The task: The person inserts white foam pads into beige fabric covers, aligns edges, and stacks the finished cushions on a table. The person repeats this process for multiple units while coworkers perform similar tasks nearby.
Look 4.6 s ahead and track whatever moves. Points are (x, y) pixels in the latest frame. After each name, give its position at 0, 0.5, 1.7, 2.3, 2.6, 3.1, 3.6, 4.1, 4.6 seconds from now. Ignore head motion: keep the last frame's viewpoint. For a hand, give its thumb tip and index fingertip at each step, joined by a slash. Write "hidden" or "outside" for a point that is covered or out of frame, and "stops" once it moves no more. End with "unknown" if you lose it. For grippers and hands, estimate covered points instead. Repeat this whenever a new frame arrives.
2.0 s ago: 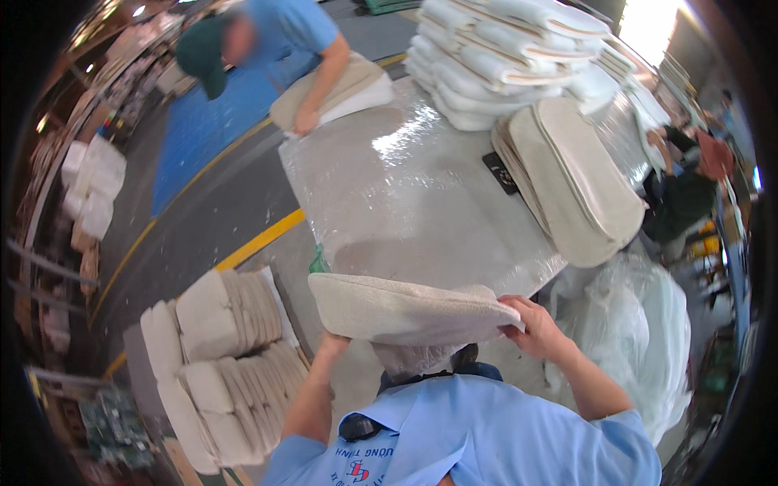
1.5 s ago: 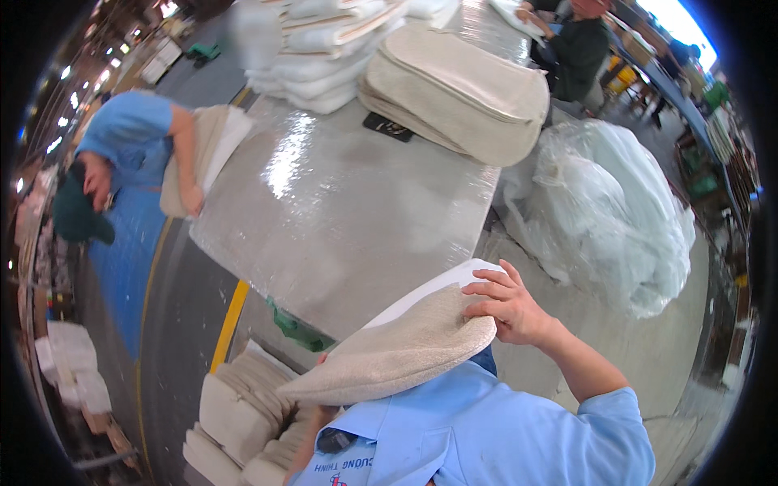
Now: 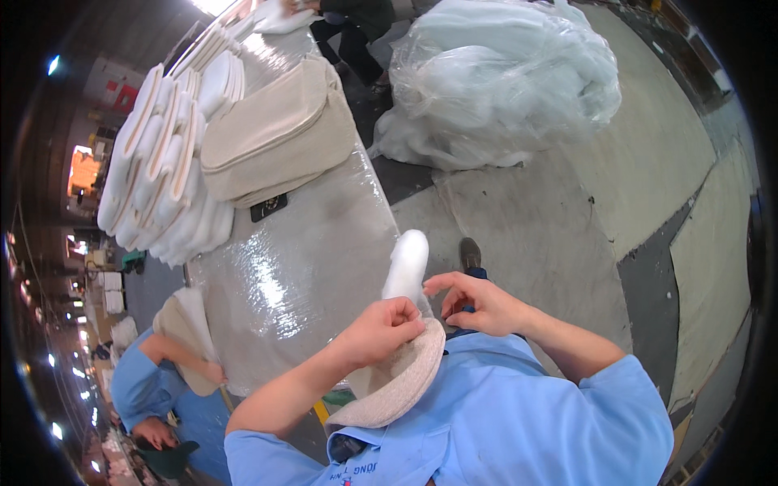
beige fabric cushion cover: (399, 382) (379, 376) (372, 368) (372, 318) (384, 301) (383, 286) (385, 289) (390, 302) (409, 310)
white foam pad: (406, 267) (406, 262) (406, 261) (410, 238) (410, 230) (407, 228) (411, 236) (414, 242) (424, 243)
left hand: (424, 327)/(420, 328) (419, 328)/(416, 326) (429, 321)/(411, 318) (413, 263)/(405, 260) (414, 238)/(413, 252) (410, 232)/(409, 249) (412, 231)/(413, 246) (411, 234)/(413, 249) (428, 236)/(423, 254)
right hand: (454, 323)/(429, 290) (436, 333)/(427, 330) (429, 320)/(430, 324) (416, 270)/(415, 266) (420, 247)/(420, 254) (417, 239)/(415, 250) (418, 243)/(418, 252) (428, 237)/(417, 248) (433, 230)/(425, 254)

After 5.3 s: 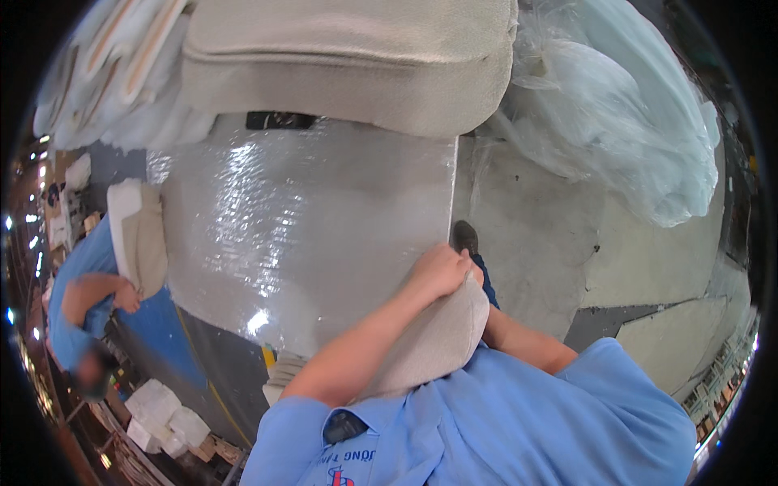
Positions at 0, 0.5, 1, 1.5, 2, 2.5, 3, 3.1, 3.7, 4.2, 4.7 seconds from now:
beige fabric cushion cover: (435, 340) (424, 347) (419, 342) (427, 329) (416, 342) (432, 325) (417, 340) (417, 339) (408, 331) (398, 338) (350, 258)
white foam pad: (441, 277) (426, 285) (441, 270) (450, 265) (439, 276) (446, 266) (438, 272) (438, 272) (386, 330) (354, 363) hidden
left hand: (471, 258)/(455, 271) (404, 334)/(392, 340) (380, 327)/(375, 333) (394, 294)/(386, 301) (366, 323)/(360, 323) (407, 275)/(398, 280) (366, 325)/(362, 324) (361, 323)/(359, 324) (348, 342)/(350, 336) (384, 361)/(382, 344) (294, 285)/(302, 268)
right hand: (460, 246)/(445, 263) (463, 241)/(447, 255) (462, 250)/(449, 263) (459, 260)/(446, 269) (462, 270)/(449, 271) (454, 270)/(434, 265) (461, 266)/(439, 273) (462, 257)/(441, 269) (403, 290)/(405, 271) (371, 313)/(378, 294) (361, 258)/(341, 262)

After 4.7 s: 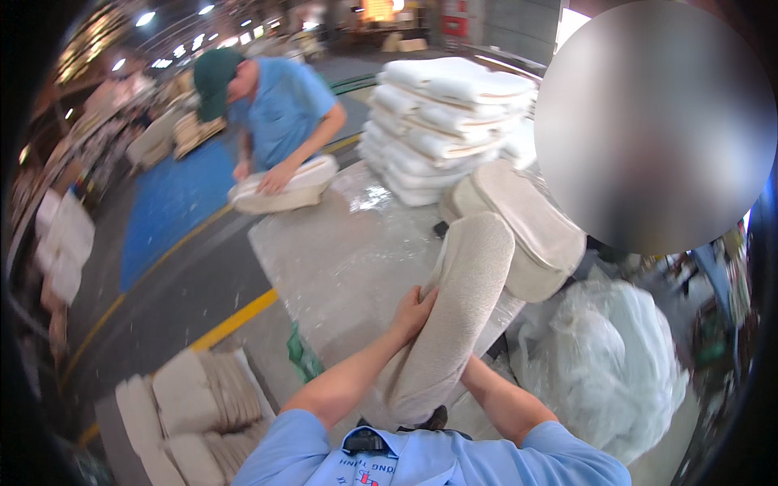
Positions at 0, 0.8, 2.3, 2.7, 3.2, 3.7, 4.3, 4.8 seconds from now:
beige fabric cushion cover: (452, 313) (427, 378) (446, 397) (450, 398) (447, 399) (449, 419) (458, 415) (456, 416)
white foam pad: hidden hidden (477, 377) (479, 381) (481, 381) (484, 395) stops
left hand: (436, 290)/(428, 295) (451, 360)/(449, 363) (474, 358)/(463, 367) (483, 364)/(470, 371) (478, 370)/(463, 373) (483, 392)/(469, 394) (485, 391)/(477, 389) (485, 390)/(479, 388)
right hand: (449, 323)/(429, 321) (487, 376)/(477, 370) (473, 392)/(461, 383) (471, 390)/(460, 383) (496, 383)/(490, 379) (490, 398)/(486, 400) (494, 404)/(491, 402) (496, 395)/(493, 398)

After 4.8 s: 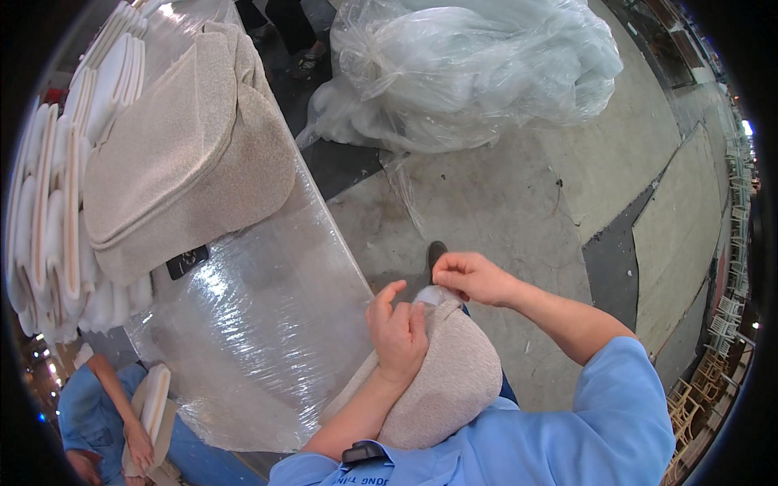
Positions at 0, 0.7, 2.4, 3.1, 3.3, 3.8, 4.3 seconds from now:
beige fabric cushion cover: (444, 379) (444, 379) (440, 379) (401, 376) (402, 372) (408, 369) (416, 376)
left hand: (422, 307)/(414, 315) (427, 302)/(423, 304) (432, 302)/(421, 318) (415, 297)/(414, 314) (415, 290)/(410, 308) (419, 295)/(417, 312) (416, 300)/(408, 317)
right hand: (437, 284)/(440, 287) (440, 298)/(446, 303) (432, 312)/(432, 315) (444, 307)/(430, 320) (429, 315)/(420, 323) (434, 288)/(427, 307) (418, 308)/(421, 315)

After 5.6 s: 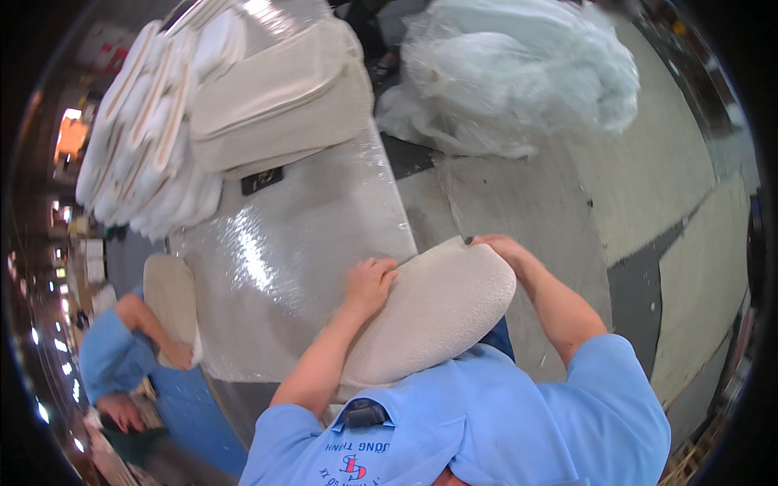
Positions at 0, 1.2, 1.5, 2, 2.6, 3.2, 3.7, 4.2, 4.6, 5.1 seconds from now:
beige fabric cushion cover: (432, 310) (357, 271) (391, 306) (400, 307) (415, 313) (415, 314) (413, 313) (425, 293) (418, 293) (415, 293)
white foam pad: hidden hidden hidden hidden (443, 255) (444, 262) (445, 258) (463, 250) (459, 252) hidden
left hand: (392, 270)/(391, 266) (347, 239)/(366, 231) (388, 286)/(395, 281) (397, 279)/(395, 284) (402, 260)/(399, 270) (411, 256)/(404, 267) (407, 252)/(400, 258) (456, 249)/(462, 252) (459, 248)/(453, 248) (461, 261)/(448, 255)
right hand: (472, 236)/(467, 243) (394, 219)/(395, 209) (432, 266)/(431, 263) (448, 265)/(441, 264) (431, 284)/(425, 280) (434, 286)/(424, 282) (444, 284)/(437, 282) (464, 273)/(461, 264) (461, 261)/(461, 260) (461, 255)/(458, 254)

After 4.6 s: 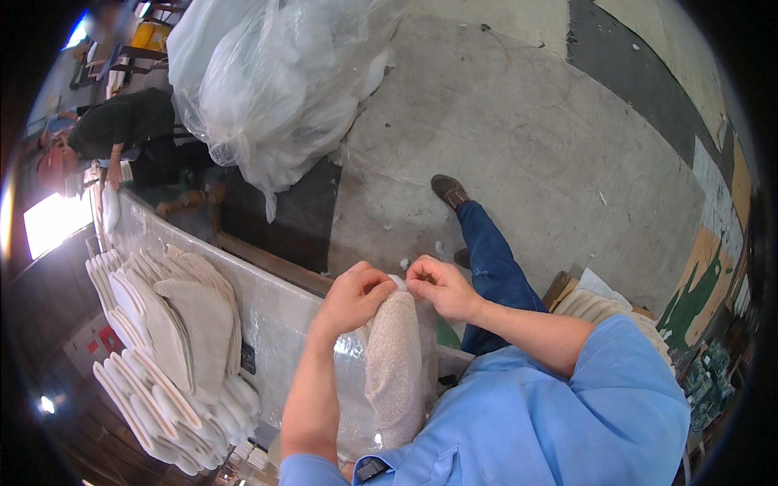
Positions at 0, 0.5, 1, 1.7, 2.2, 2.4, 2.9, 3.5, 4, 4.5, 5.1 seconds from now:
beige fabric cushion cover: (395, 364) (394, 365) (400, 362) (422, 350) (440, 342) (453, 342) (470, 333) (435, 338) (444, 344) (435, 357) (336, 393)
left hand: (390, 286)/(388, 285) (406, 291)/(392, 294) (409, 280)/(404, 291) (385, 274)/(387, 277) (389, 271)/(389, 283) (404, 267)/(402, 281) (410, 270)/(411, 283) (391, 349)/(392, 345) (367, 336)/(371, 335) (438, 397)/(441, 386) (348, 391)/(361, 372)
right hand: (409, 284)/(409, 282) (404, 278)/(402, 278) (420, 267)/(412, 283) (390, 247)/(393, 266) (390, 259)/(396, 268) (411, 257)/(414, 267) (429, 259)/(426, 266) (380, 243)/(390, 252) (399, 303)/(395, 291) (429, 325)/(435, 309) (337, 372)/(331, 365)

